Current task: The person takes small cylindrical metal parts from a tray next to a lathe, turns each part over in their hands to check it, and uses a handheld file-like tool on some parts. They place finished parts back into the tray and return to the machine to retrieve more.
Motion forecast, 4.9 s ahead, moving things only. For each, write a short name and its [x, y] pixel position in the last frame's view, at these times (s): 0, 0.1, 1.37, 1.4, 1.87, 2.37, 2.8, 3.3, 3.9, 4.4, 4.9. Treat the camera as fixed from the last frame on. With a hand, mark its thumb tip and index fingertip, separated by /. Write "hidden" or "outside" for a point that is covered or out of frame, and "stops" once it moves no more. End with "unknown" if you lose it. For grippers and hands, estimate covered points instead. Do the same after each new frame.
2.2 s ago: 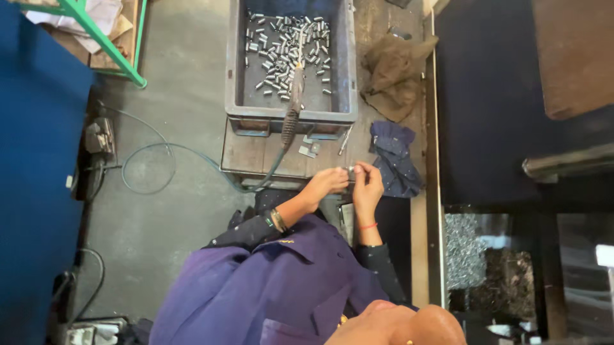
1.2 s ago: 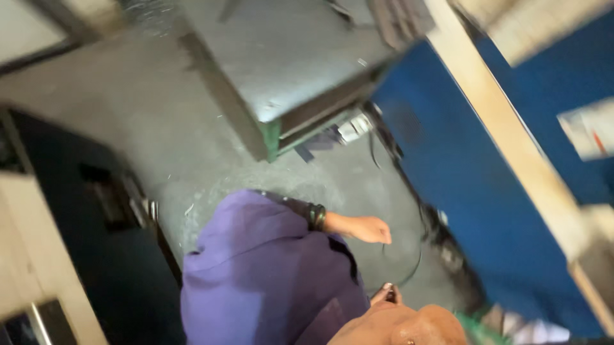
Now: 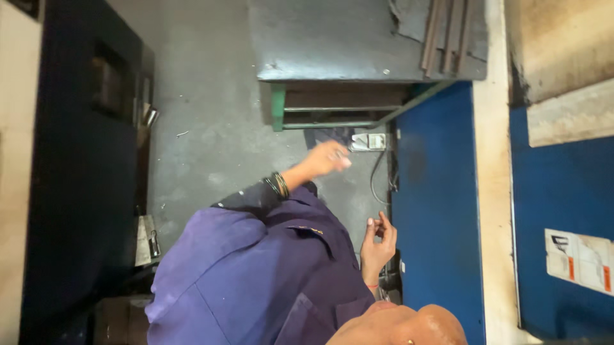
blue sliding lathe door with window: [571, 220] [571, 220] outside outside outside outside outside outside stops
left hand: [348, 163]/[347, 154] [343, 137]/[346, 130] outside outside [568, 342]/[545, 325] [568, 153]/[552, 154] [589, 143]/[575, 113] outside outside outside outside
right hand: [371, 221]/[381, 214] [382, 225]/[390, 219] [461, 312]/[468, 317] [459, 319]/[466, 325] outside outside outside outside outside outside outside

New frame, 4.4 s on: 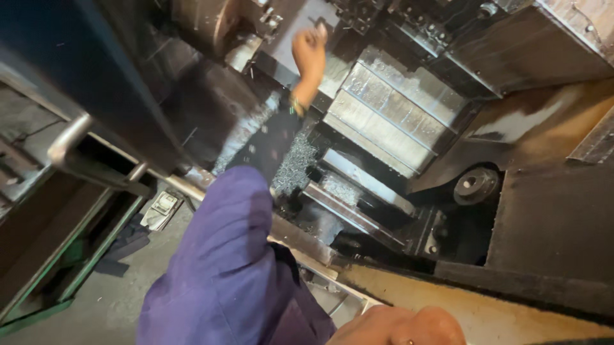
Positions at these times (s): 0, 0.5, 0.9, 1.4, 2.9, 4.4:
small cylindrical metal part: [318, 32] [277, 141] [243, 175] [238, 180] [100, 197] [48, 99]
left hand: [328, 14]/[317, 31] [283, 143]/[276, 139] [257, 182]/[246, 173] [244, 193]/[238, 174] [112, 206]/[108, 184] [56, 91]/[46, 89]
right hand: [401, 292]/[418, 288] outside/[357, 344] outside outside outside [279, 18]/[275, 15]

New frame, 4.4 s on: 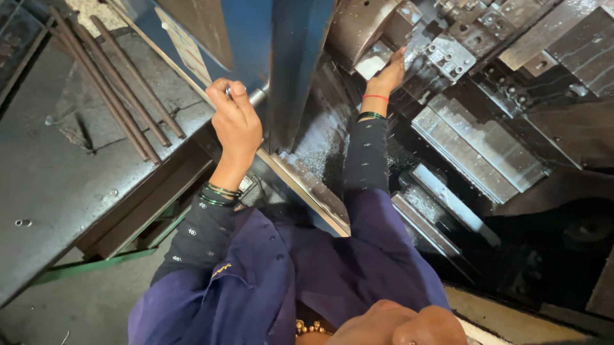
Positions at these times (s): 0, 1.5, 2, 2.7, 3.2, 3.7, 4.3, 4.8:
blue sliding lathe door with window: [235, 43] [235, 43] [235, 43] [198, 15] [316, 100] [431, 195] [436, 250] [438, 253]
small cylindrical metal part: [229, 91] [209, 80] [209, 82] [227, 95] [332, 205] [439, 316] [440, 302] [443, 291]
left hand: [238, 86]/[229, 82] [216, 72]/[209, 71] [216, 74]/[209, 73] [216, 89]/[226, 91] [288, 182]/[298, 181] [439, 312]/[441, 310] [441, 301]/[443, 296] [444, 282]/[448, 289]
right hand: [413, 36]/[407, 32] [421, 46]/[409, 48] [422, 47]/[410, 48] [394, 162]/[402, 159] outside outside outside outside

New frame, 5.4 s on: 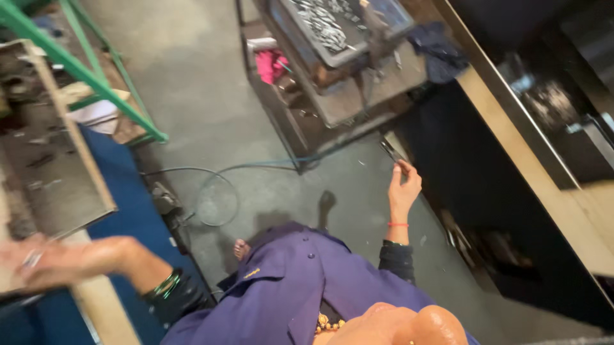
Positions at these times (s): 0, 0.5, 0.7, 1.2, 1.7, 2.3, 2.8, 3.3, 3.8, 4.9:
air blow gun with long thin nozzle: [374, 24] [374, 24] [374, 24] [369, 20] [349, 17] [313, 70] [314, 63] [311, 64] [310, 65] [341, 6]
small cylindrical metal part: [32, 259] [300, 108] [308, 90] [281, 54] [249, 65] [205, 82] [208, 74] [207, 71] [207, 72] [228, 79]
left hand: [29, 271]/[15, 262] [300, 102]/[296, 98] [313, 82]/[311, 81] [285, 46]/[287, 45] [242, 55]/[243, 53] [195, 69]/[187, 64] [199, 62]/[196, 57] [198, 57]/[194, 55] [196, 58]/[195, 56] [218, 71]/[218, 66]
right hand: [397, 166]/[400, 162] [445, 219]/[449, 217] [436, 188]/[440, 186] [359, 56]/[379, 34] [349, 53]/[354, 34] [312, 101]/[303, 78] [311, 97]/[306, 70] [310, 99]/[304, 71] [310, 98]/[304, 71] [332, 35]/[342, 14]

